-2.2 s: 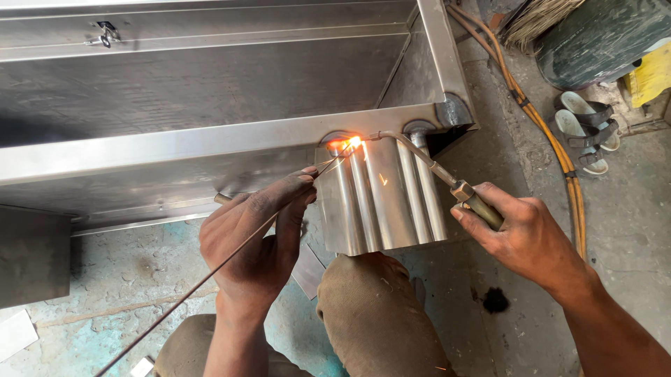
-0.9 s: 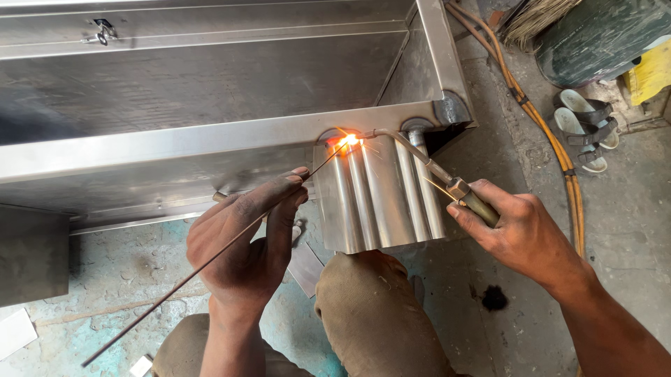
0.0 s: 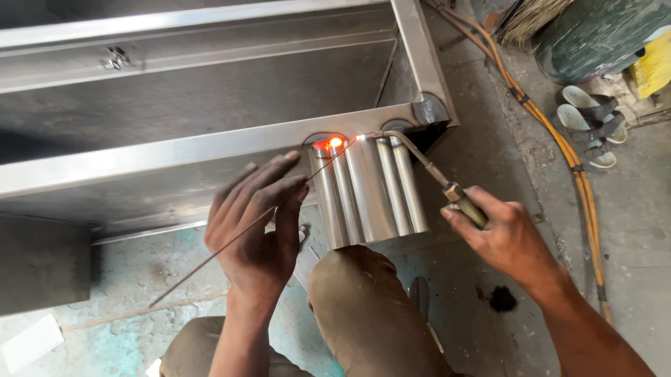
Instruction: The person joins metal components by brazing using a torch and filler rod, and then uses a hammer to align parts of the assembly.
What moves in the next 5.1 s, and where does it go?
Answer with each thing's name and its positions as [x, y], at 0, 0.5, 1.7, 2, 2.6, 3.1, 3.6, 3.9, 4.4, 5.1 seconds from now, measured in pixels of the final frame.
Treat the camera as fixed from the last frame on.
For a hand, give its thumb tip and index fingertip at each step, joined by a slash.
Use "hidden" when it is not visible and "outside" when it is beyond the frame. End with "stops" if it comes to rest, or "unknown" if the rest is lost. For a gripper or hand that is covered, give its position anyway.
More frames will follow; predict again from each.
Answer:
gas brazing torch: [450, 190] [426, 181] [447, 224] [459, 234] [452, 229] [451, 230] [453, 230] stops
thin filler rod: [250, 226] hidden [222, 256] [206, 254] [223, 242] [224, 240] [222, 245] stops
left hand: [300, 183]/[299, 179] [281, 184]/[283, 164] [270, 222]/[265, 211] [265, 213]/[263, 205] [273, 209]/[268, 198] [279, 200]/[272, 193] [282, 201]/[276, 192] stops
right hand: [448, 214]/[460, 208] [426, 205]/[435, 197] [447, 246]/[452, 238] [456, 256]/[463, 247] [446, 246]/[452, 240] stops

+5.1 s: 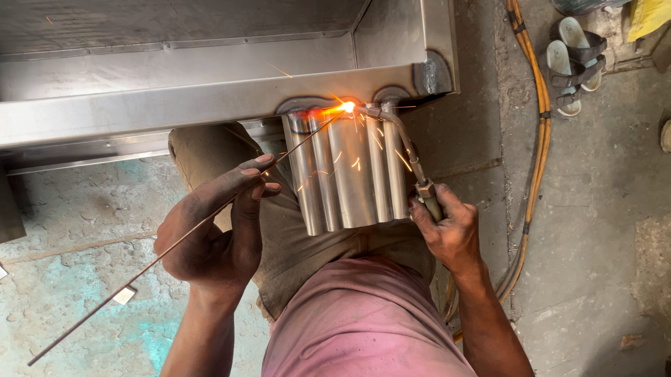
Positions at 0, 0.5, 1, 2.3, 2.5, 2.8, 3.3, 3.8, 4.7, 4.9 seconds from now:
thin filler rod: [185, 238] [185, 236] [182, 235] [184, 236] [221, 237] [233, 231] [240, 222] [244, 219] stops
left hand: [256, 178]/[245, 170] [253, 177]/[244, 169] [251, 176]/[243, 168] [229, 197]/[218, 181] [278, 177]/[266, 172] [287, 176]/[274, 168] [289, 169]/[280, 164] stops

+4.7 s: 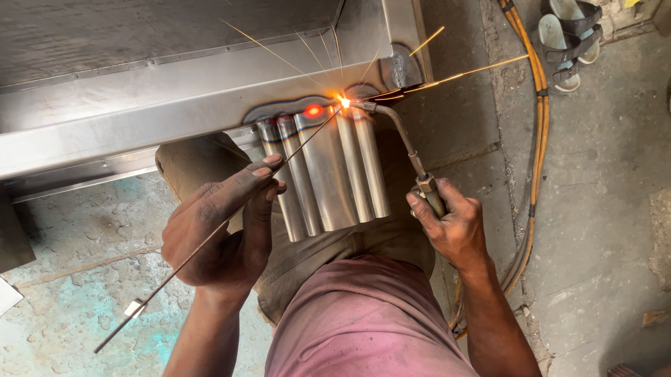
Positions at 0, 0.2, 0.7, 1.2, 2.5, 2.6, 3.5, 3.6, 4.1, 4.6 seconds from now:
gas brazing torch: [425, 180] [424, 180] [424, 180] [422, 180] [424, 183] [442, 185] [461, 130] [464, 121] [484, 64] [405, 112]
thin filler rod: [218, 229] [215, 229] [216, 231] [216, 228] [173, 253] [185, 259] [225, 275] stops
small rectangular steel plate: hidden hidden hidden hidden hidden hidden [275, 211] [275, 211] [287, 217] outside
left hand: [272, 177]/[257, 171] [271, 177]/[257, 171] [268, 179]/[253, 173] [269, 176]/[255, 170] [224, 223]/[212, 203] [72, 265]/[67, 233] [237, 237]/[232, 239] [260, 208]/[243, 204] [286, 207]/[259, 190] outside
right hand: [411, 196]/[419, 192] [412, 198]/[421, 194] [411, 196]/[420, 193] [411, 197]/[420, 194] [415, 201]/[422, 194] [433, 199]/[437, 193] [522, 121]/[533, 117] [509, 122]/[519, 116] [441, 108]/[454, 96] [394, 139]/[405, 128]

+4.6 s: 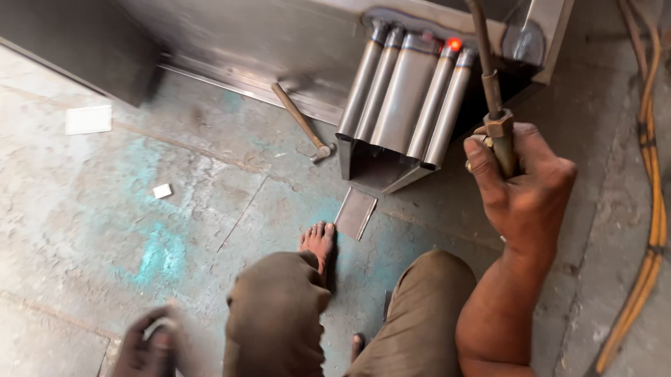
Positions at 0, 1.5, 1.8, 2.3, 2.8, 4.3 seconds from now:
gas brazing torch: [497, 119] [482, 133] [476, 133] [479, 136] [492, 136] [512, 127]
ball-peen hammer with wooden handle: [302, 123] [302, 123] [302, 123] [302, 123] [302, 123] [250, 150]
small rectangular steel plate: [178, 337] [388, 150] stops
left hand: [170, 311]/[165, 293] [433, 164]/[334, 124] [433, 166]/[335, 128] [435, 170]/[335, 133] [441, 174]/[342, 134] [295, 146]/[282, 143]
right hand: [472, 139]/[487, 140] [430, 164]/[472, 143] [423, 163]/[472, 134] [421, 165]/[468, 143] [431, 163]/[477, 148] [434, 161]/[490, 140]

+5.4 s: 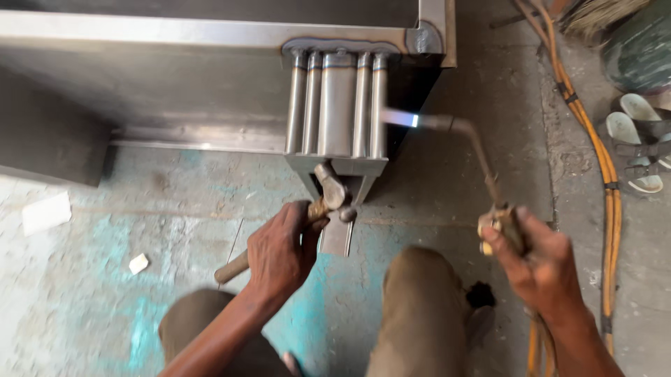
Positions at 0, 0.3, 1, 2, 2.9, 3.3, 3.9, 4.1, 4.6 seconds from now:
gas brazing torch: [500, 209] [502, 235] [493, 263] [494, 263] [492, 260] [491, 260] [489, 260] [489, 257] [517, 251]
ball-peen hammer with wooden handle: [288, 232] [296, 233] [316, 253] [315, 252] [315, 251] [315, 250] [317, 247] [319, 246] [328, 244]
left hand: [324, 218]/[310, 210] [326, 220]/[312, 214] [337, 241]/[322, 227] [336, 241]/[322, 227] [336, 239]/[320, 226] [336, 238]/[321, 226] [338, 237]/[322, 224] [339, 237]/[324, 224] [346, 236]/[333, 222]
right hand: [488, 230]/[488, 220] [492, 259]/[499, 247] [485, 286]/[491, 269] [481, 291]/[489, 275] [482, 285]/[489, 269] [479, 283]/[486, 267] [477, 283]/[487, 265] [478, 281]/[489, 266] [504, 272]/[509, 260]

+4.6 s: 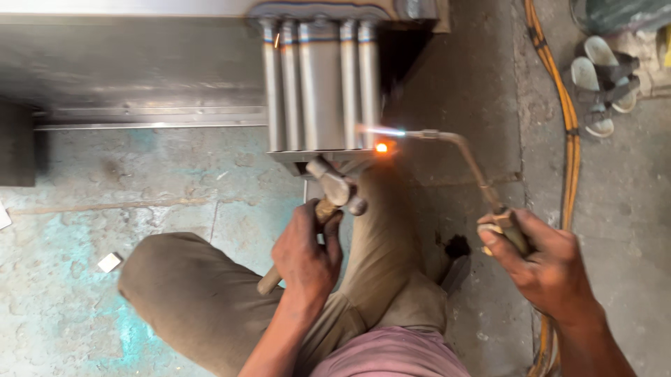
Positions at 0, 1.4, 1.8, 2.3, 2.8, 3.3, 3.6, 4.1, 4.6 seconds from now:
gas brazing torch: [499, 214] [449, 215] [416, 201] [474, 204] [487, 202] [485, 199] [486, 200] [489, 201] [496, 201]
ball-peen hammer with wooden handle: [316, 223] [323, 207] [323, 206] [329, 206] [333, 207] stops
left hand: [335, 215]/[320, 203] [348, 200]/[330, 184] [349, 199]/[330, 183] [353, 199]/[336, 184] [359, 202]/[339, 184] stops
right hand: [487, 234]/[491, 222] [436, 238]/[448, 225] [407, 220]/[423, 218] [459, 240]/[485, 223] [473, 243]/[501, 229] [471, 235]/[504, 235] [474, 239]/[505, 239] [474, 239]/[506, 235] [486, 246]/[511, 223]

